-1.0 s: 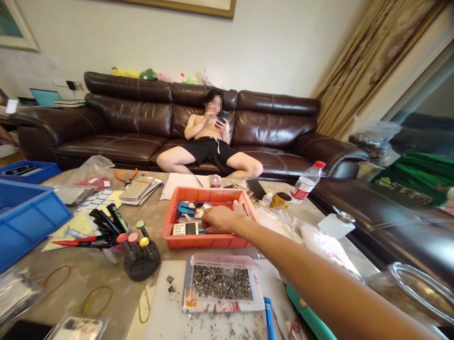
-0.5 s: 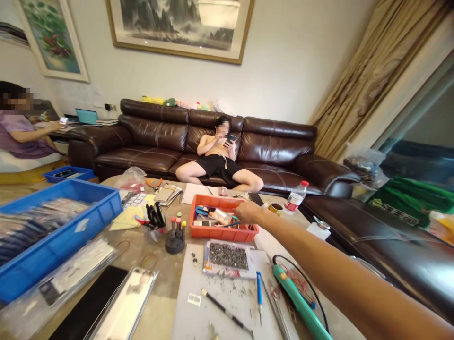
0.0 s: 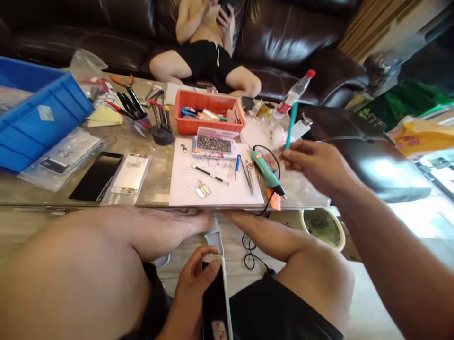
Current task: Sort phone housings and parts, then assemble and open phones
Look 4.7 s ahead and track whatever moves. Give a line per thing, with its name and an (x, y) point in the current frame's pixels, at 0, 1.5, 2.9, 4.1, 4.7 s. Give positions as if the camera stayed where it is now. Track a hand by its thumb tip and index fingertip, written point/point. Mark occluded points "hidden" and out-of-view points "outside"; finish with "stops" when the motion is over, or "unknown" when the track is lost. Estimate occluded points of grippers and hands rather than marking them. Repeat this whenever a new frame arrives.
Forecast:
teal craft knife: (292, 126) (292, 296) (266, 286) (257, 283) (266, 278)
gold Vivo phone with stickers: (215, 300) outside outside outside outside
left hand: (219, 256)/(216, 252) (232, 305)/(211, 283) (235, 309)/(211, 297) (235, 307)/(211, 292) (221, 291)/(230, 290)
right hand: (282, 148)/(278, 153) (251, 291)/(250, 299) (248, 291)/(245, 300) (247, 286)/(243, 294) (247, 285)/(242, 293)

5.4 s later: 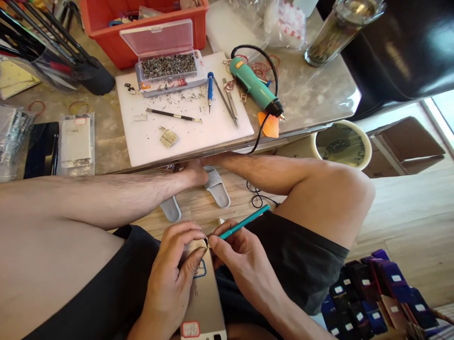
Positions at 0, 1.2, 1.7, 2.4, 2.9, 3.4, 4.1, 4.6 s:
teal craft knife: (241, 225) (177, 251) (183, 241) (189, 246) (193, 247) (214, 214) (219, 221) (223, 226)
gold Vivo phone with stickers: (202, 293) (176, 292) (187, 275) (196, 274) (196, 272) (205, 247) (191, 259) (187, 276)
small phone top cover strip: (196, 245) (148, 269) (163, 267) (178, 273) (179, 270) (193, 233) (189, 237) (190, 237)
right hand: (206, 234)/(209, 244) (173, 258)/(182, 272) (189, 255)/(193, 258) (194, 257)/(204, 258) (195, 255)/(204, 255) (218, 230)/(213, 240) unknown

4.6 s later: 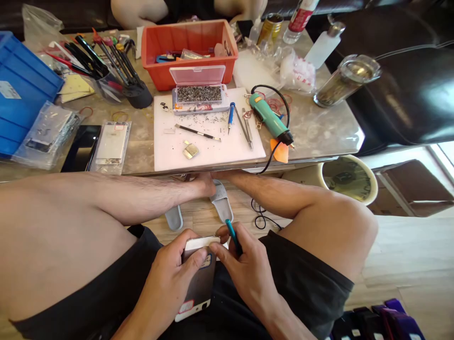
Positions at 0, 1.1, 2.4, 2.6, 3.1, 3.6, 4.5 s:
teal craft knife: (233, 237) (229, 243) (233, 249) (234, 251) (236, 249) (228, 243) (173, 135)
gold Vivo phone with stickers: (197, 280) (208, 277) (212, 277) (213, 278) (210, 279) (209, 279) (187, 250)
small phone top cover strip: (202, 243) (210, 250) (213, 250) (214, 250) (214, 249) (211, 247) hidden
left hand: (209, 246)/(205, 255) (227, 257)/(224, 259) (231, 258)/(229, 268) (235, 259)/(229, 270) (233, 260)/(231, 262) (236, 257)/(232, 266) (172, 203)/(200, 215)
right hand: (214, 241)/(219, 240) (219, 250)/(231, 264) (220, 250)/(228, 273) (222, 253)/(230, 276) (225, 245)/(236, 266) (221, 246)/(234, 262) (169, 140)/(174, 149)

